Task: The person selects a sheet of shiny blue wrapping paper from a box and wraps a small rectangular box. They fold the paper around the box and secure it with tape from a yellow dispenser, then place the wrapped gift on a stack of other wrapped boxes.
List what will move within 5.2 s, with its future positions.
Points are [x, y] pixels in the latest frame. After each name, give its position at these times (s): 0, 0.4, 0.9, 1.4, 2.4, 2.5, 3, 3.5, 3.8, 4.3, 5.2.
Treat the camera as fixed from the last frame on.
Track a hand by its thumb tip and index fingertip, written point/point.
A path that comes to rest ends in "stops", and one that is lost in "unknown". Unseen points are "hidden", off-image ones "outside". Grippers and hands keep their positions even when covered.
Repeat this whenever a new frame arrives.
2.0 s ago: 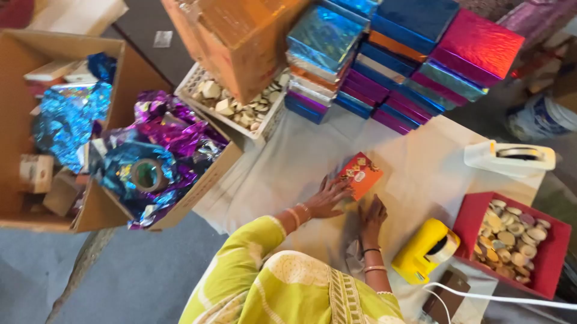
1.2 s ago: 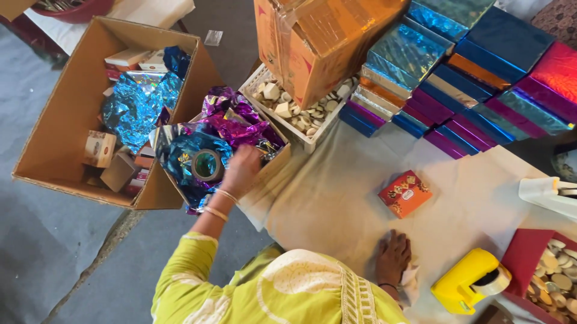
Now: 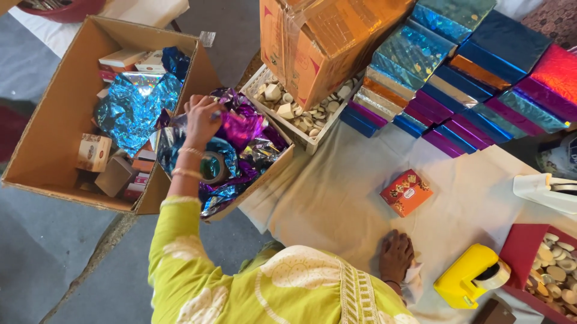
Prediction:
brown tape roll: [211, 167] [211, 167] [211, 167] [210, 161] [210, 156] [219, 148] [243, 133] stops
magenta foil sheet: [236, 124] [224, 158] [221, 150] [246, 124] [253, 141] [253, 145] [241, 172] [237, 172] [236, 174] [240, 168] [261, 149]
light blue holographic foil sheet: [176, 148] [176, 148] [176, 148] [176, 148] [202, 144] [203, 143] [197, 148] [200, 154] [202, 153] [203, 151] [195, 161]
left hand: [217, 118]/[223, 108] [224, 170]/[225, 164] [210, 151]/[210, 146] [233, 201]/[224, 177] [196, 155]/[192, 146] [206, 144]/[203, 136] [213, 141]/[212, 137] [226, 198]/[225, 196] [186, 170]/[176, 163] [198, 161]/[195, 164] [202, 181]/[199, 177]
right hand: [386, 239]/[396, 229] [380, 225]/[390, 217] [280, 171]/[278, 168] [263, 152]/[263, 142] [276, 143]/[275, 123] [276, 151]/[271, 132] [283, 148]/[285, 136] [257, 198]/[251, 183] [259, 198]/[253, 184] [256, 195]/[253, 181] [233, 185]/[232, 180]

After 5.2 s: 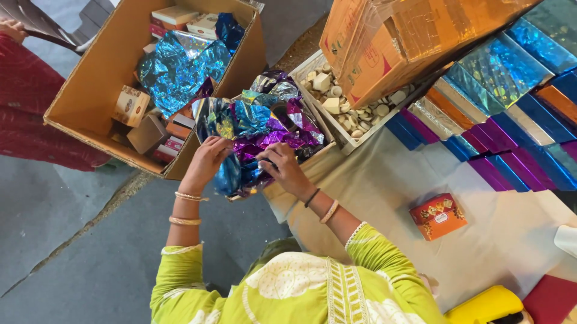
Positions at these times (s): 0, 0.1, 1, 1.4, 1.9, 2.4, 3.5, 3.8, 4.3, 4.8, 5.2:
teal and silver foil piece: hidden hidden hidden hidden hidden hidden [226, 160] [223, 164] [228, 174] [224, 172] hidden
light blue holographic foil sheet: [230, 131] [231, 132] [232, 139] [233, 137] [233, 138] [243, 143] [247, 132] [254, 130] [259, 126] [267, 126] [255, 136]
left hand: [231, 152]/[229, 148] [246, 152]/[245, 148] [253, 170]/[243, 165] [247, 168]/[245, 167] [254, 168]/[251, 174] [237, 176]/[226, 168] [269, 176]/[264, 169] [258, 185]/[255, 180] [276, 186]/[283, 170] [267, 178]/[270, 163] [249, 172]/[252, 166]
right hand: [261, 163]/[260, 158] [252, 166]/[251, 152] [276, 149]/[277, 148] [265, 159]/[265, 149] [261, 156]/[260, 146] [281, 142]/[278, 136] [274, 155]/[281, 130] [295, 141]/[298, 128] [278, 159]/[280, 141] [301, 147]/[300, 139] [302, 150]/[303, 139]

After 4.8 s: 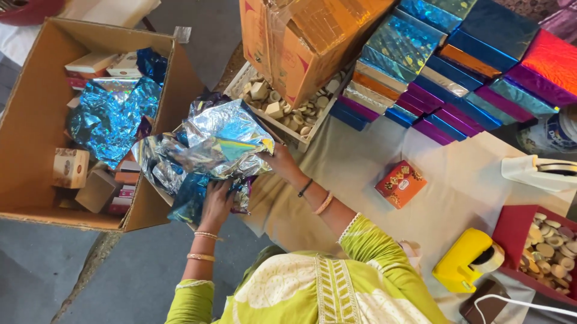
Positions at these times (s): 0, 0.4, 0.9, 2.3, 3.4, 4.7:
deep blue foil sheet: hidden hidden [220, 211] [253, 207] [269, 193] [348, 213]
light blue holographic foil sheet: [216, 142] [205, 157] [183, 139] stops
left hand: [233, 193]/[232, 177] [217, 190]/[220, 184] [161, 199]/[164, 188] [213, 198]/[217, 184] [213, 204]/[216, 193] [309, 216]/[332, 185]
right hand: [256, 154]/[254, 146] [257, 157]/[254, 146] [263, 212]/[249, 209] [292, 220]/[286, 211] [313, 187]/[305, 180] [386, 221]/[384, 216]

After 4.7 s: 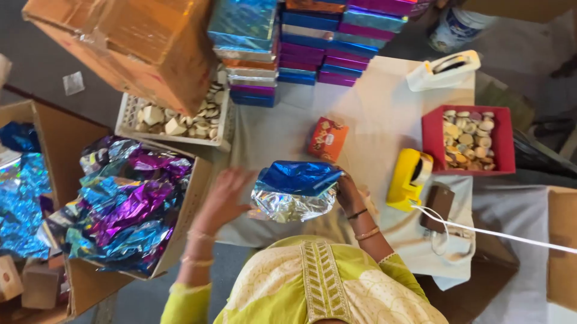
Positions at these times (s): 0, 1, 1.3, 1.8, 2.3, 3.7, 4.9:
deep blue foil sheet: [298, 183] [292, 167] [281, 172] [278, 177] [278, 176] [325, 182] [315, 185]
left hand: [252, 208]/[254, 171] [319, 197]/[313, 179] [296, 190]/[297, 188] [240, 172]/[242, 170] [256, 175]/[254, 168] [312, 195]/[316, 179] [300, 191]/[302, 187]
right hand: [332, 172]/[328, 169] [319, 171]/[313, 169] [312, 174]/[307, 167] [315, 170]/[310, 163] [298, 181]/[298, 167] [345, 169]/[342, 159] [316, 140]/[332, 125]

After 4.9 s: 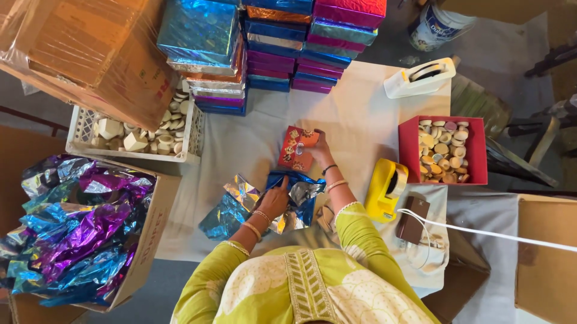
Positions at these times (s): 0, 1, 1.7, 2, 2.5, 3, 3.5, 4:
small orange patterned box: [298, 148] [310, 171] stops
brown tape roll: hidden hidden hidden hidden hidden [114, 175] [140, 178] [114, 179]
deep blue foil sheet: [298, 193] [277, 178] stops
teal and silver foil piece: [230, 211] [256, 215] [244, 212] [196, 226] [100, 205] [113, 204] [113, 215] [117, 214]
left hand: [283, 199]/[285, 195] [264, 157]/[264, 152] [227, 213]/[222, 209] [164, 225]/[159, 218] [110, 209]/[67, 208] [134, 209]/[104, 199] [139, 210]/[101, 199] [144, 210]/[108, 199]
right hand: [298, 147]/[315, 130] [283, 181]/[285, 155] [260, 177]/[257, 167] [226, 185]/[223, 178] [154, 190]/[149, 177] [138, 177]/[129, 175] [160, 188]/[152, 178] [135, 184]/[138, 179]

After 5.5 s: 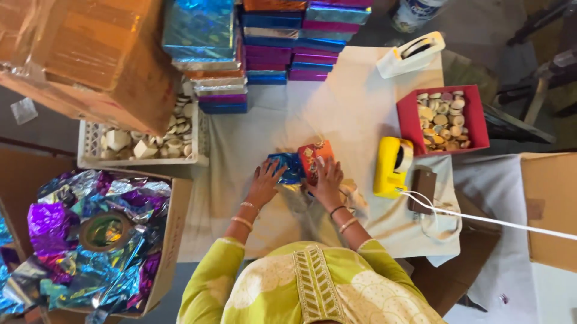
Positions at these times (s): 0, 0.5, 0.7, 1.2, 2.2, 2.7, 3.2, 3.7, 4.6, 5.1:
small orange patterned box: [316, 160] [344, 147] [341, 150] stops
deep blue foil sheet: [287, 168] [294, 180] [268, 178] [272, 178] [285, 167] [287, 174] [287, 170] [291, 178] [280, 171] [281, 171]
left hand: [277, 190]/[284, 165] [272, 154]/[270, 152] [272, 148]/[270, 146] [276, 148]/[274, 144] [278, 191]/[276, 173] [295, 209]/[306, 199] [302, 192]/[305, 179] [300, 189]/[306, 178] [295, 172]/[292, 170] [289, 177]/[285, 177]
right hand: [304, 182]/[317, 157] [321, 165]/[328, 149] [298, 181]/[303, 159] [296, 164]/[300, 149] [310, 137]/[304, 126] [304, 149]/[296, 140] [303, 147]/[297, 142] [323, 170]/[322, 158] [309, 175]/[310, 156] [305, 170]/[303, 165]

